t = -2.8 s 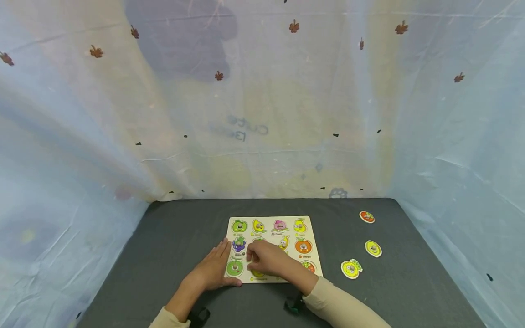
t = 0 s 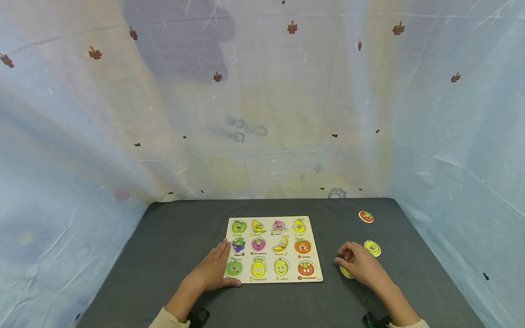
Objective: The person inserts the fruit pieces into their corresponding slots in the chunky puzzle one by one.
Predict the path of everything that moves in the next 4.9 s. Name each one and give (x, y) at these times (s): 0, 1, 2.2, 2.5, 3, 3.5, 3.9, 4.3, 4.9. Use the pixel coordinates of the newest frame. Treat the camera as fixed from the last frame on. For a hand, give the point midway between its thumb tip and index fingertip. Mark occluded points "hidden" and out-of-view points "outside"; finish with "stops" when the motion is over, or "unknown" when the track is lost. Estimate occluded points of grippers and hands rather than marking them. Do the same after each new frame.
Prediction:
yellow pineapple puzzle piece: (349, 270) (349, 268) (339, 261) (331, 257) (319, 254) (306, 252) (295, 253) (286, 256) (271, 261)
right hand: (334, 260) (347, 269) (337, 262) (330, 258) (316, 256) (303, 254) (292, 255) (283, 258) (268, 263)

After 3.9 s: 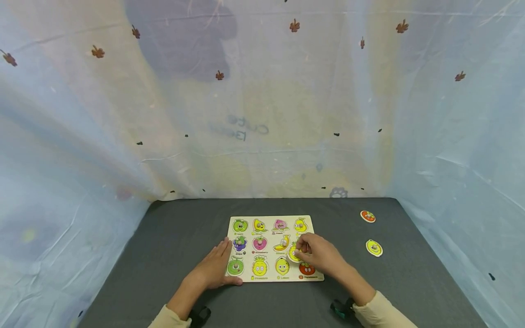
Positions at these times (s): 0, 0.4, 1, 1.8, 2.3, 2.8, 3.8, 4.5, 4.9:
yellow pineapple puzzle piece: (296, 252) (287, 255) (272, 260) (261, 265) stops
right hand: (293, 255) (284, 257) (269, 262) (258, 266) (257, 267) (257, 267) (267, 270) (295, 264) (313, 260)

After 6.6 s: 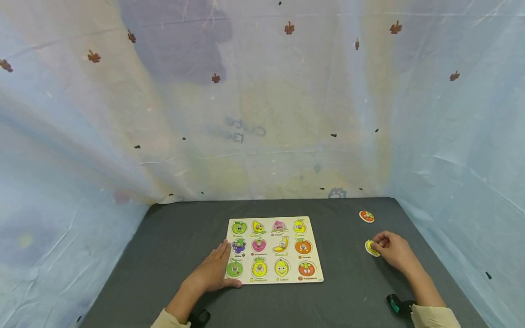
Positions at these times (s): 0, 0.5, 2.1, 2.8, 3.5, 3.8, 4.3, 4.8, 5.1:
yellow lemon puzzle piece: (372, 248) (373, 248) (348, 246) (331, 249) (314, 254) (307, 257) (298, 259) (288, 263) (285, 266)
right hand: (371, 245) (371, 248) (346, 248) (328, 250) (311, 256) (304, 259) (295, 261) (285, 266) (282, 267)

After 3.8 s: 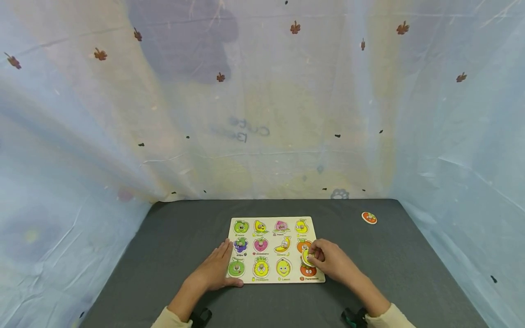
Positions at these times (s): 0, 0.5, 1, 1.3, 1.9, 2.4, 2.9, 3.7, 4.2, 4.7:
yellow lemon puzzle piece: (309, 257) (300, 259) (290, 263) (286, 266) stops
right hand: (306, 259) (296, 261) (287, 266) (284, 267) (281, 269) (280, 269) (281, 270) (290, 269) (303, 260) (320, 248)

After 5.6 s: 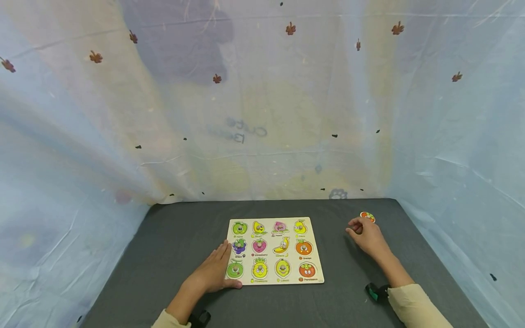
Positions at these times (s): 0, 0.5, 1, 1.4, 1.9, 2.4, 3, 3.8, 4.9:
orange-red persimmon puzzle piece: (367, 217) (367, 217) (367, 217) (367, 217) (368, 217) (365, 219) (354, 221) (335, 229) hidden
right hand: (346, 231) (359, 224) (369, 219) (369, 218) (368, 219) (366, 221) (353, 223) (334, 231) unknown

